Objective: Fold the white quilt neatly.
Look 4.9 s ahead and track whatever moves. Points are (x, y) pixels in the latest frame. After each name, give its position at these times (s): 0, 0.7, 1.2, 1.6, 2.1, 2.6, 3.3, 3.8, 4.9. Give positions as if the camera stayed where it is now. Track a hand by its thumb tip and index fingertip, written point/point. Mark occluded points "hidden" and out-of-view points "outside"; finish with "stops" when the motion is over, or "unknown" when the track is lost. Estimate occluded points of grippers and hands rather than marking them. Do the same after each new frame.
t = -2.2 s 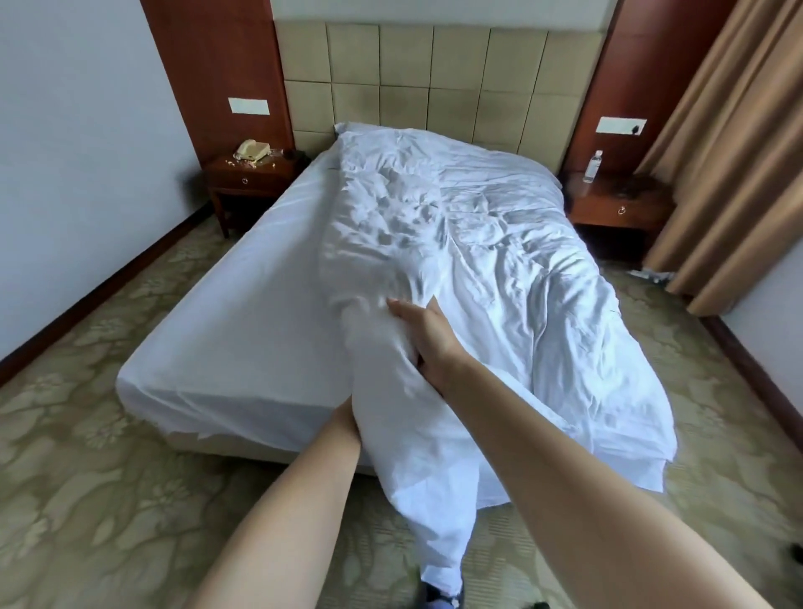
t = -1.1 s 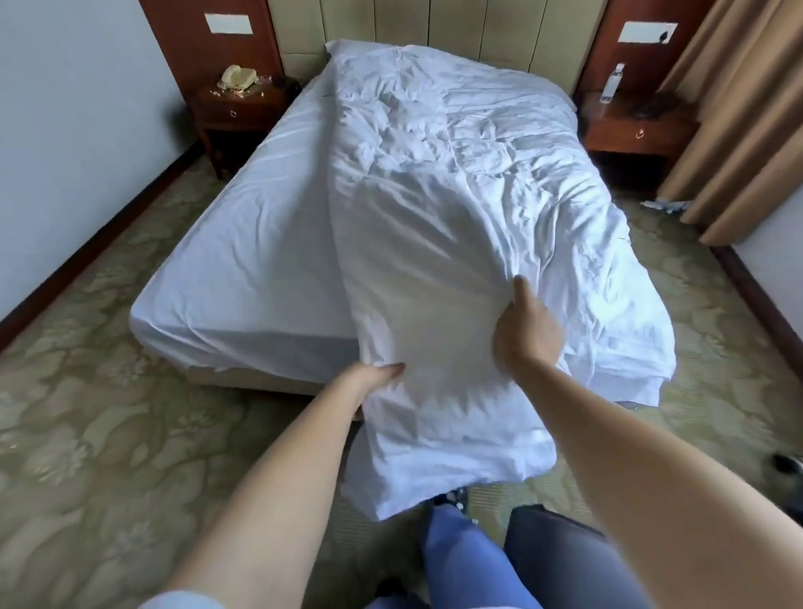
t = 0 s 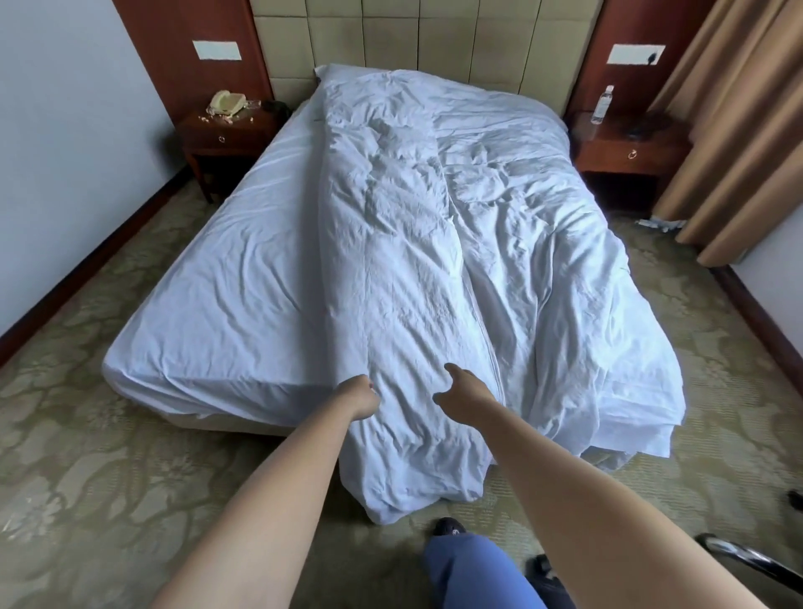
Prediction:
white quilt: (464, 245) (464, 245) (467, 256) (473, 223) (490, 194) (488, 222) (488, 222) (488, 222) (465, 237)
left hand: (370, 396)/(373, 397) (380, 351)/(380, 349) (472, 381)/(437, 361) (438, 357)/(415, 339) (509, 249)/(516, 222) (619, 343)/(596, 337) (455, 358)/(449, 354) (401, 341)/(399, 342) (335, 282)/(335, 280)
right hand: (440, 391)/(448, 360) (450, 339)/(456, 330) (453, 348)/(466, 352) (440, 301)/(440, 301) (508, 169)/(499, 169) (610, 304)/(619, 301) (486, 334)/(471, 330) (437, 328)/(430, 329) (368, 335)/(367, 326)

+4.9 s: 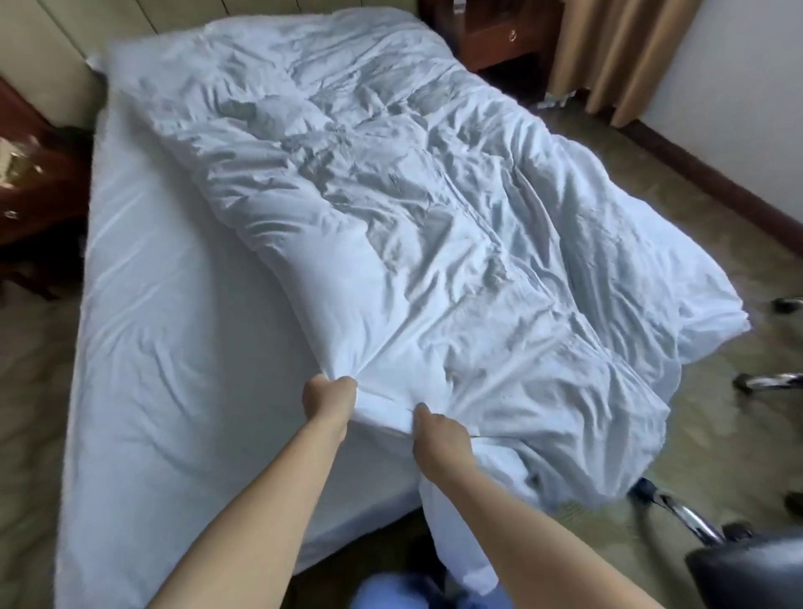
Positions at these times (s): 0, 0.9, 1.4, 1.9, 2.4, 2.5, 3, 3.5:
white quilt: (433, 220) (389, 233) (421, 225) (421, 225) (459, 203) (468, 205) (460, 211) (477, 206)
left hand: (349, 387)/(342, 380) (323, 484)/(320, 481) (447, 443)/(451, 439) (473, 416)/(470, 401) (573, 394)/(511, 393) (581, 402)/(514, 391) (595, 389)/(547, 370) (623, 352)/(576, 338)
right hand: (435, 433)/(422, 419) (382, 514)/(392, 470) (513, 439)/(509, 414) (487, 384)/(498, 370) (511, 366)/(518, 378) (526, 367)/(532, 379) (552, 315)/(566, 324) (612, 296)/(595, 301)

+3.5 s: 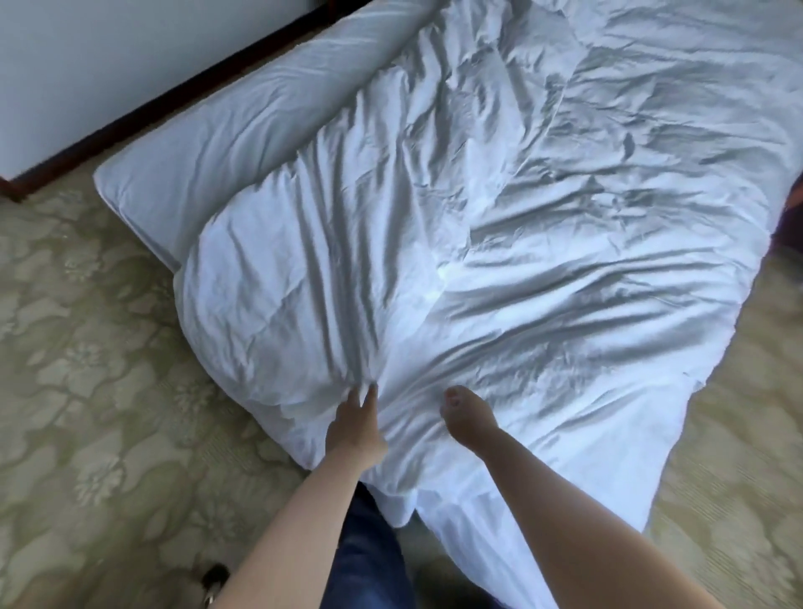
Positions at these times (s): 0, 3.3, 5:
white quilt: (502, 232) outside (757, 251)
left hand: (375, 431)/(375, 379) outside outside
right hand: (448, 409)/(445, 399) outside outside

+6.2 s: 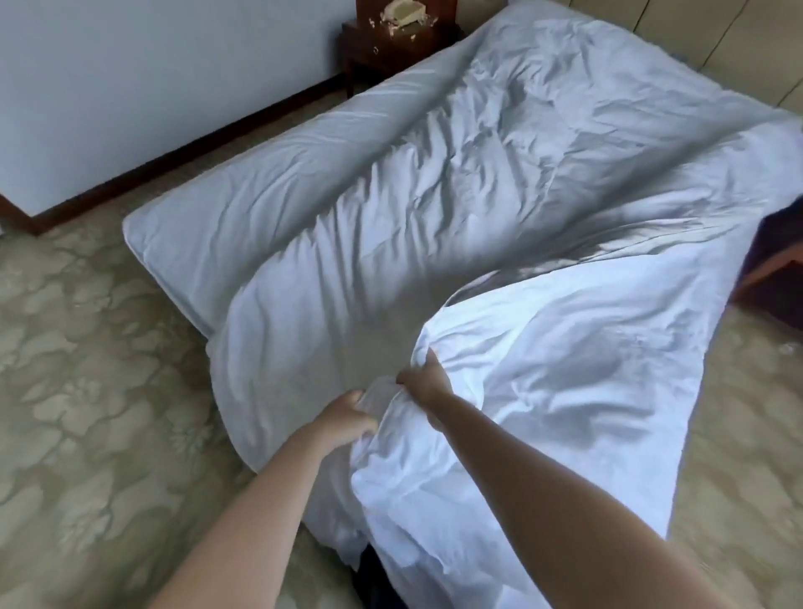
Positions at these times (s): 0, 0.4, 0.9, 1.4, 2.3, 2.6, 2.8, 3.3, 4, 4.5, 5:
white quilt: (514, 270) (518, 260) (498, 239) (353, 212) (341, 223) (186, 201) (180, 227) (171, 264) (479, 284) (479, 284) (496, 266)
left hand: (375, 432)/(375, 411) (435, 420)/(421, 378) (327, 335)/(340, 333) (147, 306)/(168, 302) (186, 329)/(193, 318) (128, 276)/(101, 263) (87, 338)/(103, 341) (38, 357)/(61, 363) (116, 337)/(127, 340) (254, 261)/(274, 249) (322, 244)/(339, 233)
right hand: (400, 377)/(409, 353) (422, 347)/(440, 358) (383, 283)/(420, 274) (174, 272)/(201, 272) (279, 375)/(290, 367) (210, 311)/(220, 304) (149, 357)/(172, 344) (114, 386)/(142, 379) (143, 389)/(175, 370) (246, 306)/(264, 303) (304, 236)/(321, 258)

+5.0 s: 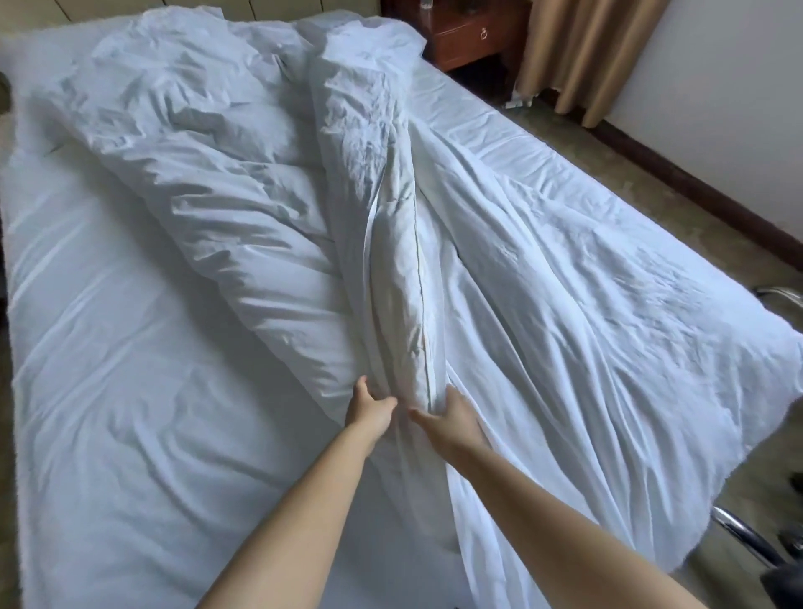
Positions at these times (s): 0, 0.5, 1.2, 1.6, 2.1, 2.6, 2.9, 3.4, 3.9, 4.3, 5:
white quilt: (420, 239) (413, 230) (424, 237) (418, 235) (401, 235) (395, 249) (420, 239) (418, 250) (432, 275) (446, 297) (444, 294)
left hand: (395, 397)/(364, 376) (364, 351)/(363, 339) (373, 393)/(380, 379) (375, 337)/(369, 356) (312, 396)/(310, 382) (373, 451)/(374, 441) (452, 414)/(454, 395) (450, 455)/(460, 458) (448, 534)/(444, 534) outside/(509, 608) outside
right hand: (407, 410)/(432, 399) (410, 394)/(400, 335) (377, 439)/(406, 393) (416, 445)/(402, 402) (348, 453)/(321, 423) (424, 484)/(414, 440) (430, 508)/(483, 403) (502, 479)/(482, 458) outside/(499, 580) outside outside

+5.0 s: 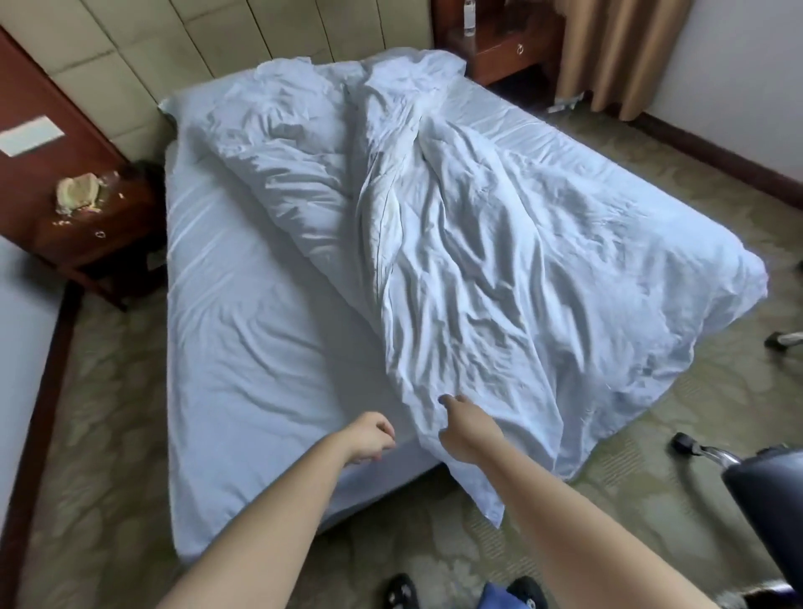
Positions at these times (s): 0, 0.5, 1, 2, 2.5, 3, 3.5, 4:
left hand: (392, 439)/(396, 440) (381, 421)/(394, 425) (606, 352)/(611, 347) (693, 83)/(693, 85) (724, 11)/(717, 15) outside outside (489, 3)/(479, 6)
right hand: (452, 426)/(442, 400) (432, 462)/(427, 415) (672, 367)/(680, 328) (762, 77)/(749, 68) outside outside outside outside

